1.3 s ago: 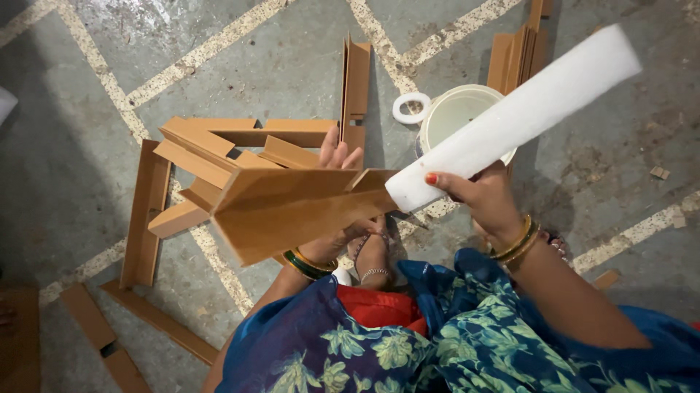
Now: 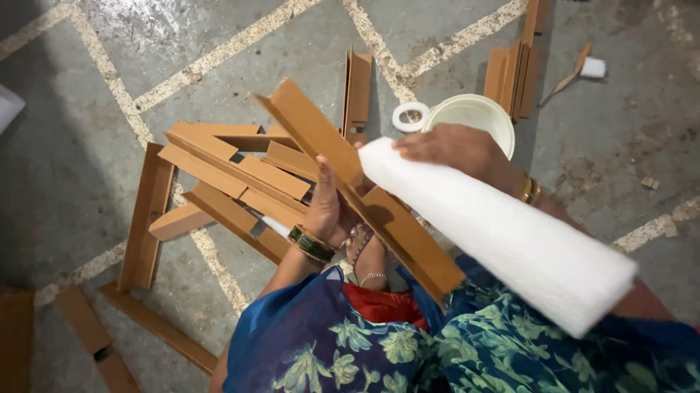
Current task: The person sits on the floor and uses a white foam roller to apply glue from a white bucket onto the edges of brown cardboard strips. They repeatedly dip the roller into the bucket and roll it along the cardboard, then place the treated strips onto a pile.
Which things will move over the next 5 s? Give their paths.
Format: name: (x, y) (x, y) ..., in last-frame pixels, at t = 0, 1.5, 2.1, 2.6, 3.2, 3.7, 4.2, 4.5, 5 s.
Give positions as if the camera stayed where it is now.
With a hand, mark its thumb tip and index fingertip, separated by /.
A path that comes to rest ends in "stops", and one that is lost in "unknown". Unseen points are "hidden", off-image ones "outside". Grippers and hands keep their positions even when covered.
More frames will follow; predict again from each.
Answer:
long white foam block: (492, 235) (617, 54) (485, 118) (490, 123) (514, 105) (561, 74) (606, 63) outside (614, 174)
notched brown cardboard angle strip: (361, 194) (474, 175) (429, 326) (424, 326) (432, 322) (442, 287) (438, 256) (433, 247) (413, 251)
left hand: (317, 162)/(362, 149) (520, 100)/(513, 73) (436, 254)/(452, 225) (447, 248)/(450, 214) (466, 285)/(463, 221) (455, 312)/(450, 223) (425, 291)/(454, 257) (398, 260)/(461, 290) (394, 245)/(457, 268)
right hand: (405, 187)/(397, 165) (576, 85)/(614, 52) (459, 199)/(481, 146) (458, 207)/(462, 160) (460, 208)/(481, 168) (495, 157)/(529, 120) (546, 96)/(571, 68) (594, 121)/(622, 87) (464, 176)/(483, 145)

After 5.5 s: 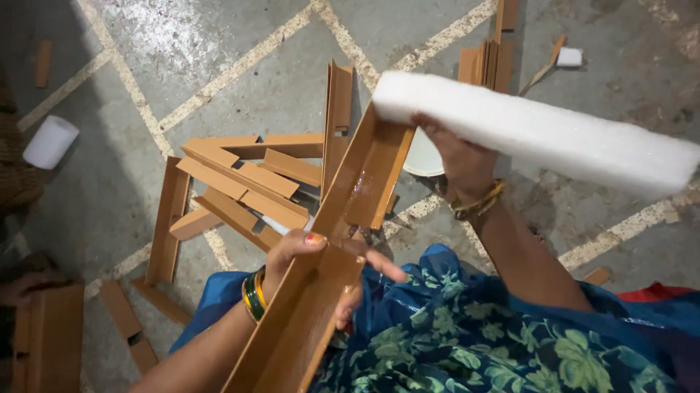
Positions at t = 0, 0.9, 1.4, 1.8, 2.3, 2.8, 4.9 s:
long white foam block: (530, 131) (493, 204) (514, 216) (520, 297) (556, 215) (460, 296) (362, 161)
notched brown cardboard angle strip: (328, 251) (323, 233) (366, 176) (372, 159) (306, 143) (308, 116) outside
left hand: (319, 228)/(389, 244) (292, 157)/(367, 169) (369, 108)/(390, 82) (378, 69)/(430, 63) (335, 36)/(357, 0) (332, 21)/outside outside
right hand: (416, 123)/(429, 106) (367, 208)/(368, 179) (447, 178)/(439, 134) (420, 239)/(412, 209) (405, 244)/(397, 224) (382, 212)/(378, 202) (345, 160)/(353, 124)

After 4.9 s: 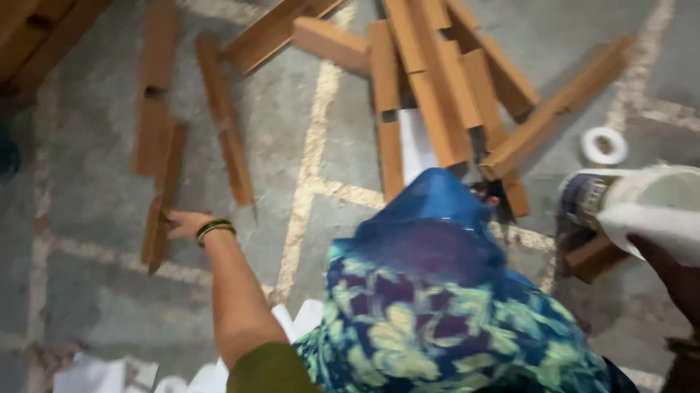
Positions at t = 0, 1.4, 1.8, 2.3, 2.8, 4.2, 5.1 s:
long white foam block: (662, 227) outside outside outside outside outside outside
notched brown cardboard angle strip: (164, 196) (310, 171) stops
left hand: (158, 209)/(163, 233) (524, 167)/(529, 145) (523, 167)/(529, 169) (554, 169)/(549, 183) (541, 192)/(542, 186) (539, 164)/(527, 183) (545, 173)/(551, 166)
right hand: (640, 205)/outside outside outside (692, 342)/outside outside outside outside

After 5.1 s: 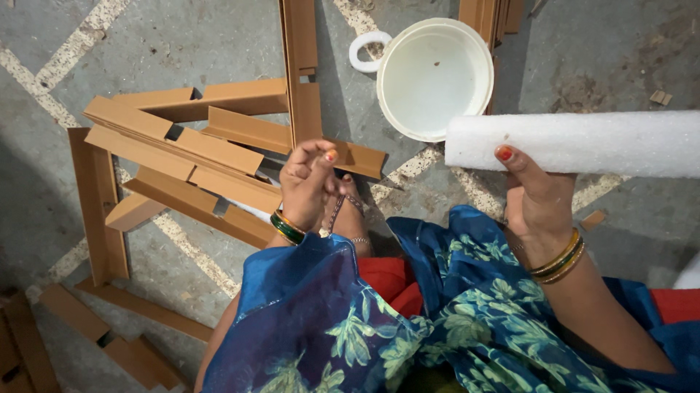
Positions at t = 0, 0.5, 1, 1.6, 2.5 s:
left hand: (329, 154)/(329, 142) (349, 169)/(349, 161) (317, 148)/(338, 167) (340, 170)/(338, 166) (308, 174)/(317, 187)

